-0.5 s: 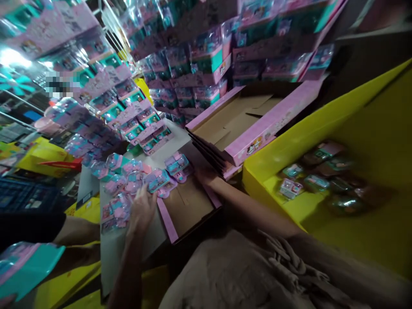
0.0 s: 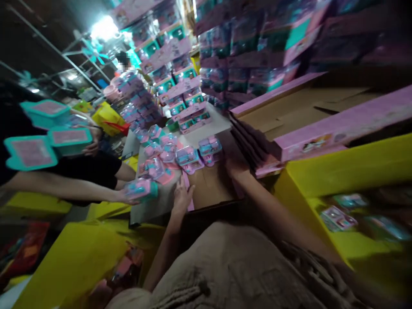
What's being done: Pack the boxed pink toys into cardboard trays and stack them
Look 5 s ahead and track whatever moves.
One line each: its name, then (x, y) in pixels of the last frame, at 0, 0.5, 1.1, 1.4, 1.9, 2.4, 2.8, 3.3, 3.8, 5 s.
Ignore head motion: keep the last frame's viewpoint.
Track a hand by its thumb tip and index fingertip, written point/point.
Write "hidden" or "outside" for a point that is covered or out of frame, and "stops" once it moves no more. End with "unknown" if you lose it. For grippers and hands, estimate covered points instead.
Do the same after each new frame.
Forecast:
pink-edged cardboard tray: (211, 182) (208, 179) (208, 182) (209, 182) (210, 186) (210, 186) (211, 183) (197, 203) stops
pink toy house with clear lid: (160, 172) (160, 172) (160, 172) (160, 172) (160, 172) (160, 172) (160, 172) (159, 175) (152, 176) (193, 174)
left hand: (189, 184)/(182, 176) (155, 189)/(149, 179) (184, 182)/(183, 179) (186, 184)/(187, 182) (197, 159)/(194, 143) (198, 161)/(187, 142) unknown

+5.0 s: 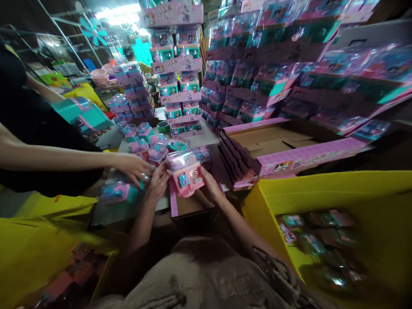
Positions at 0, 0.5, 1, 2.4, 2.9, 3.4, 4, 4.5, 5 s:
pink-edged cardboard tray: (192, 199) (192, 199) (192, 199) (195, 185) (190, 193) stops
pink toy house with clear lid: (185, 173) (187, 175) (188, 184) (204, 171) (199, 172) (198, 171) (196, 176) stops
pink toy house with clear lid: (127, 163) (127, 163) (127, 163) (127, 163) (127, 163) (140, 166) (160, 172) (157, 175) (157, 176)
left hand: (172, 169)/(175, 157) (175, 177)/(175, 163) (177, 181)/(190, 183) (210, 183)/(193, 168) (122, 161)/(114, 155) unknown
right hand: (199, 167)/(187, 165) (201, 172)/(190, 164) (207, 171)/(197, 164) (218, 184)/(215, 179) (202, 184)/(199, 176) (193, 187)/(185, 179) (164, 188)/(175, 153) (190, 171)/(182, 155) (165, 188)/(160, 160)

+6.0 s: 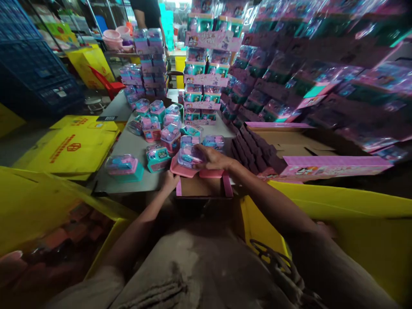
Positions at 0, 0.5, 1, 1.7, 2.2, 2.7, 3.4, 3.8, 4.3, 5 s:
pink-edged cardboard tray: (203, 180) (203, 180) (203, 178) (204, 176) (204, 176) (204, 176) (204, 176) (204, 176) (204, 176) (212, 177)
pink toy house with clear lid: (213, 166) (213, 166) (213, 166) (219, 161) (216, 160) (220, 157) stops
teal toy house with clear lid: (158, 157) (158, 157) (158, 157) (158, 157) (158, 157) (158, 157) (153, 140) (182, 148) (222, 180) (218, 177)
left hand: (178, 173)/(179, 173) (177, 171)/(177, 175) (175, 170)/(177, 174) (196, 166)/(201, 150) (195, 166)/(180, 149) (160, 167)/(156, 146) (158, 159)/(151, 125) (173, 147)/(164, 126) (208, 187)/(204, 167) (209, 191)/(202, 194)
right hand: (195, 167)/(192, 150) (198, 165)/(193, 152) (193, 165)/(187, 152) (207, 166)/(203, 150) (220, 147)/(223, 136) (200, 158)/(198, 140) (185, 155)/(184, 139) (184, 147)/(187, 124) (224, 189)/(221, 160) (232, 170)/(229, 175)

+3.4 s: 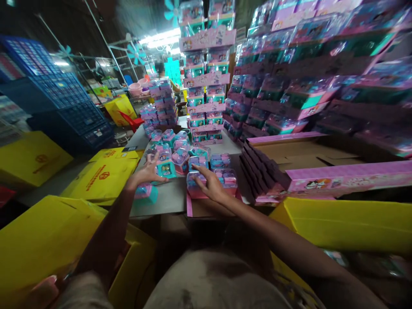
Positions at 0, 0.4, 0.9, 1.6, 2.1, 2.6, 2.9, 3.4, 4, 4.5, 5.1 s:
teal toy house with clear lid: (164, 166) (185, 172) (227, 200) stops
teal toy house with clear lid: (145, 192) (145, 192) (145, 192) (145, 192) (141, 191) (179, 227) (193, 185) (201, 196) stops
left hand: (168, 183)/(162, 153) (176, 172)/(170, 154) (214, 208)/(210, 187) (220, 212)/(214, 216) (150, 191)/(147, 177) (161, 213)/(172, 193) (167, 202)/(181, 170) (188, 196)/(187, 194) (194, 203)/(193, 194) (195, 194)/(193, 177) (204, 198)/(206, 184)
right hand: (190, 178)/(188, 163) (185, 171)/(189, 150) (229, 209)/(223, 179) (240, 189)/(239, 194) (245, 210)/(237, 194) (189, 192)/(184, 189) (189, 181)/(182, 169) (199, 203)/(190, 182) (202, 201)/(189, 181) (212, 202)/(208, 179) (225, 203)/(219, 181)

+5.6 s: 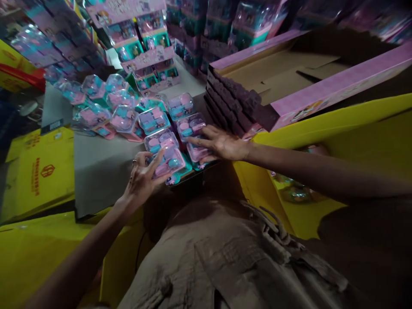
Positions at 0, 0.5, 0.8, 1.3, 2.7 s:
left hand: (169, 171)/(167, 150) (170, 178)/(147, 160) (178, 169)/(173, 146) (176, 169)/(176, 148) (154, 120)/(144, 108)
right hand: (199, 162)/(185, 139) (201, 159)/(191, 133) (197, 162)/(184, 142) (202, 157)/(190, 140) (178, 102)/(184, 89)

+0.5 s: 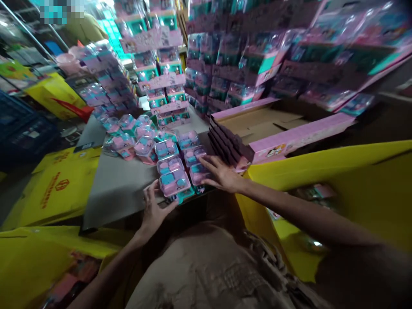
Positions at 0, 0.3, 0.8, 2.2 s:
left hand: (174, 196)/(158, 177) (181, 189)/(180, 168) (180, 188)/(182, 170) (168, 147)/(162, 138)
right hand: (202, 181)/(195, 159) (199, 184)/(189, 166) (202, 179)/(194, 165) (188, 136)/(193, 127)

